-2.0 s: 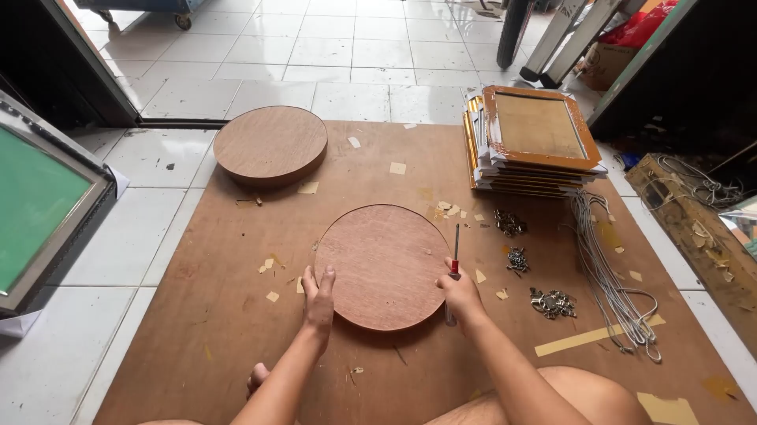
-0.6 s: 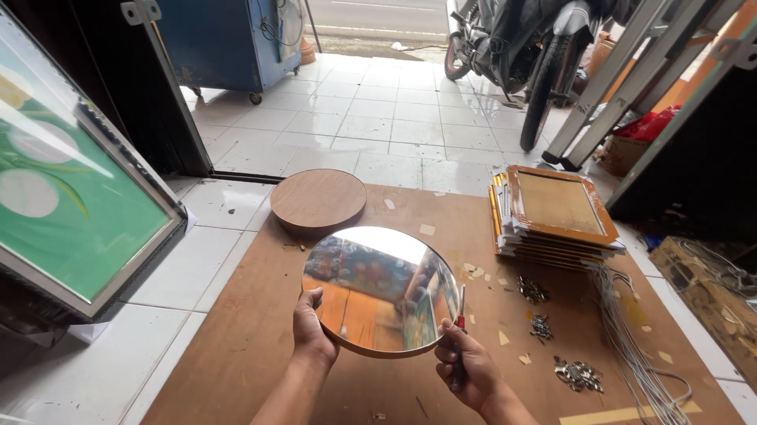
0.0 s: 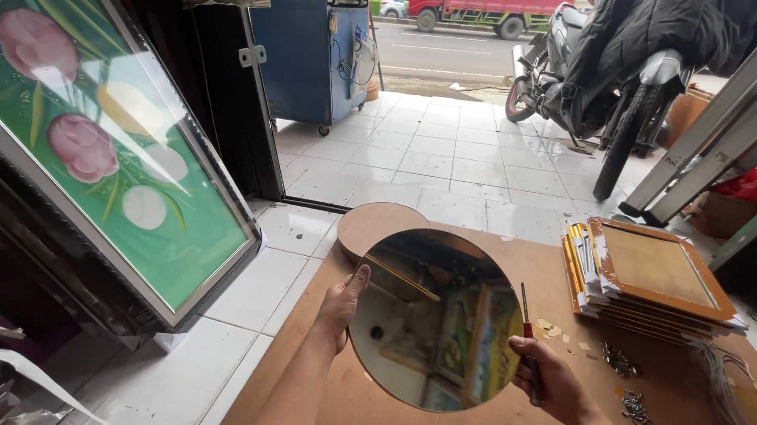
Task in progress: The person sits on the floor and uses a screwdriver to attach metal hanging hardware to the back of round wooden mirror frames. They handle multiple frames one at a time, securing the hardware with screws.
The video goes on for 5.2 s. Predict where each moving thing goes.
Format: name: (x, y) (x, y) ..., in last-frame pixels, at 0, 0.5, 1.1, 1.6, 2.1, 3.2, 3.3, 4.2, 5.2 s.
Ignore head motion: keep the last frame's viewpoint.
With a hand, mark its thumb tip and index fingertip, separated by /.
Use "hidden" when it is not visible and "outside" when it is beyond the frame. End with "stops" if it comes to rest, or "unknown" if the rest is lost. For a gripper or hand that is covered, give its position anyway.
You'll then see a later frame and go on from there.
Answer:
large round wood-framed mirror: (434, 320) (436, 313) (420, 297) (414, 223) (389, 225) (380, 231) stops
screwdriver with red collar: (529, 332) (531, 319) (505, 323) (459, 260) (416, 255) (526, 366) (563, 396) outside outside
left hand: (368, 266)/(368, 272) (363, 285)/(366, 293) (352, 275)/(364, 282) (321, 271)/(332, 270) (343, 272)/(356, 269) (428, 333)/(448, 380) (441, 383)/(433, 379) outside/(397, 407) outside
right hand: (513, 339)/(521, 352) (511, 320)/(518, 328) (490, 321)/(493, 327) (445, 254)/(451, 256) (407, 245)/(411, 246) (515, 373)/(510, 367) (551, 399)/(545, 389) outside/(554, 424) outside

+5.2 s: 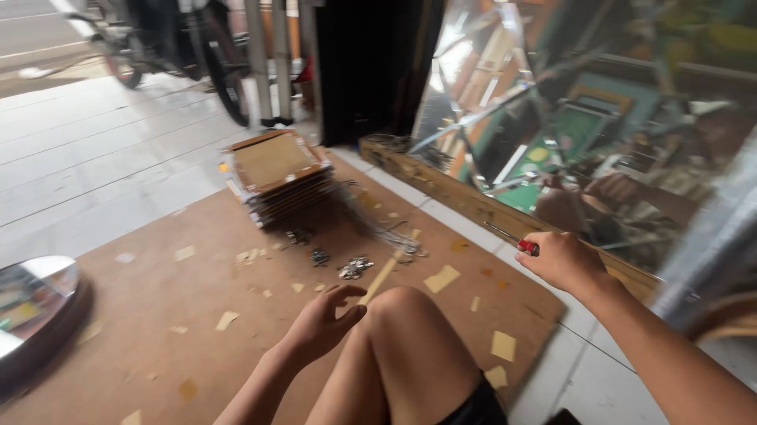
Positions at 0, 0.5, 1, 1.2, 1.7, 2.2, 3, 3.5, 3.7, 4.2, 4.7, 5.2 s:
screwdriver with red collar: (526, 247) outside outside outside (627, 261) (257, 328) (239, 329) (235, 312) (210, 324) (197, 353) (195, 325) (165, 341)
small round wood-framed mirror: hidden (748, 371) (753, 371) (742, 377) (589, 269) (221, 318) (182, 353) (174, 377) (188, 376) (179, 376) (166, 378) (175, 378)
small metal hanger: hidden hidden hidden hidden hidden (231, 291) (200, 342) (189, 364) (205, 371) (191, 374) (182, 379) (189, 379)
left hand: (362, 309)/(366, 295) (635, 308)/(639, 283) (691, 352)/(690, 327) (672, 342)/(667, 319) (526, 263)/(559, 294) (195, 344)/(204, 336) (165, 369)/(168, 367) (164, 390)/(157, 392) (164, 391)/(169, 394) (156, 390)/(163, 395) (158, 392)/(155, 390) (166, 395)/(159, 397)
right hand: (520, 256)/(525, 252) outside/(752, 317) outside outside (609, 277)/(617, 253) (248, 337)/(242, 326) (219, 335)/(231, 341) (224, 332)/(229, 299) (210, 350)/(204, 336) (196, 377)/(188, 365) (230, 329)/(198, 307) (168, 317)/(165, 291)

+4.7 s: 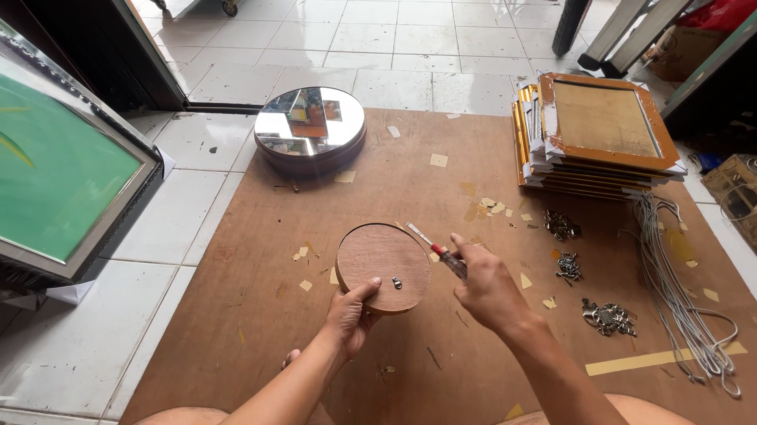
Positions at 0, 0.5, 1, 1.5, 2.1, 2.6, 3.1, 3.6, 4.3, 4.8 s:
screwdriver with red collar: (440, 251) (426, 259) (424, 260) (421, 264) (428, 278) (426, 285) (430, 284) stops
small round wood-framed mirror: (383, 268) (387, 272) (389, 274) (387, 275) (392, 285) stops
small metal hanger: (396, 283) (399, 286) (399, 290) (398, 292) (400, 304) stops
left hand: (378, 280)/(372, 272) (379, 285)/(371, 279) (381, 287)/(375, 281) (380, 287)/(376, 282) (384, 296)/(381, 287) (377, 293)/(371, 282) stops
right hand: (466, 283)/(452, 236) (444, 240)/(455, 211) (438, 242)/(450, 214) (434, 246)/(447, 221) (440, 248)/(455, 262) (457, 279)/(431, 252) (445, 254)/(457, 267) (465, 277)/(448, 272) (448, 272)/(454, 268) (439, 306)/(445, 221)

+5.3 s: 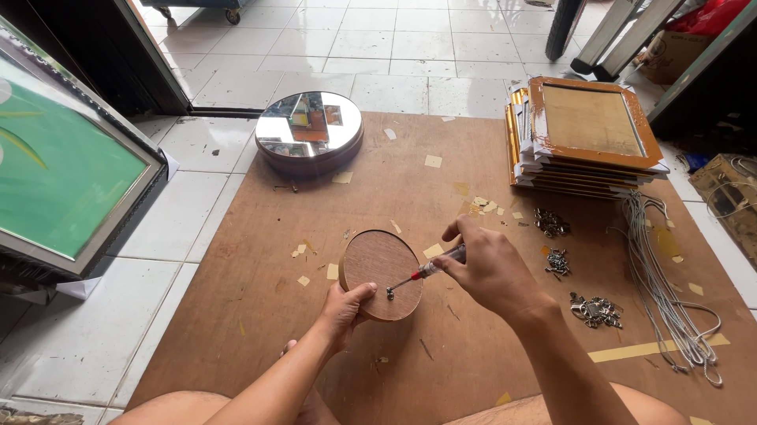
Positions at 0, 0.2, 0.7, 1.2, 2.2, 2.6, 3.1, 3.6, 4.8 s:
right hand: (433, 262)/(445, 246) (452, 268)/(443, 260) (444, 238)/(461, 267) (446, 274)/(435, 263) (443, 278)/(426, 253) (438, 243)/(459, 265) (444, 282)/(436, 269) (437, 237)/(456, 264) (444, 279)/(432, 259)

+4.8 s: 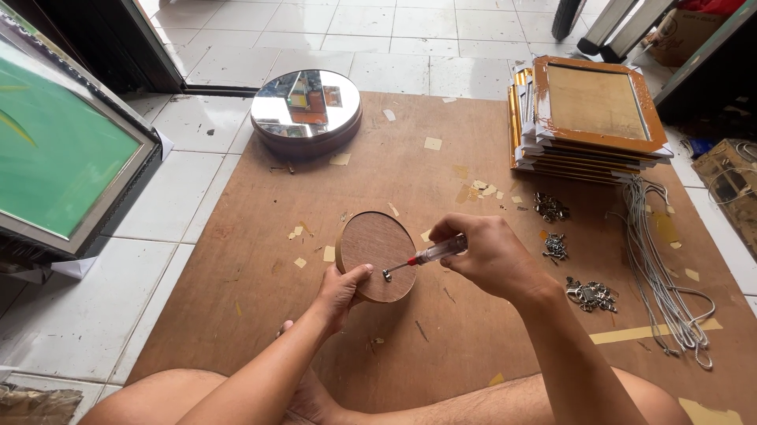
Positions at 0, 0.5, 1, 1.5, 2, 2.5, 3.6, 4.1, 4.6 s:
right hand: (443, 262)/(432, 242) (435, 226)/(449, 248) (433, 261)/(417, 248) (429, 233)/(440, 250) (404, 286)/(421, 189) (427, 258)/(432, 250) (439, 264)/(420, 243) (438, 233)/(452, 249) (412, 266)/(451, 190)

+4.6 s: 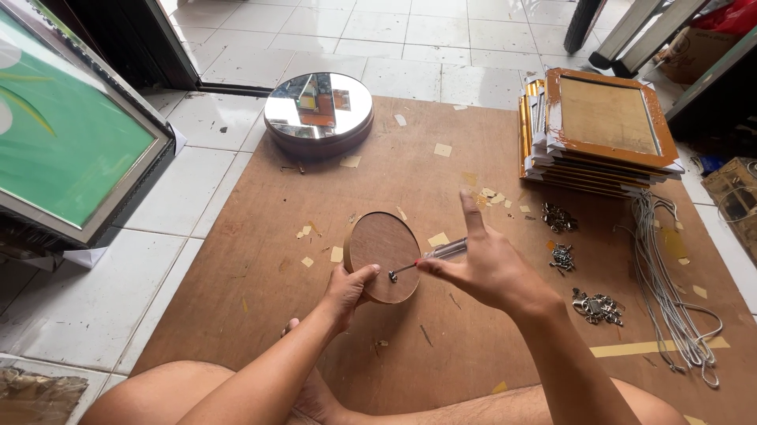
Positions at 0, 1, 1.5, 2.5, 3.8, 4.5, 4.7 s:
screwdriver with red collar: (423, 259) (489, 243) (468, 264) (532, 278) stops
small round wood-framed mirror: (382, 257) (383, 249) (393, 255) (389, 253) (395, 256) (408, 259) (409, 261)
small metal hanger: (392, 276) (394, 266) (403, 275) (403, 264) (404, 269) (421, 275) (424, 279)
left hand: (382, 267)/(370, 258) (381, 257)/(369, 250) (392, 265)/(381, 254) (387, 255)/(375, 249) (383, 263)/(377, 252) (399, 269)/(394, 256) (399, 272)/(397, 263)
right hand: (422, 269)/(463, 195) (497, 253)/(508, 261) (441, 269)/(460, 286) (429, 262)/(432, 272) (566, 263)/(564, 254) (439, 269)/(442, 260) (424, 286)/(420, 276)

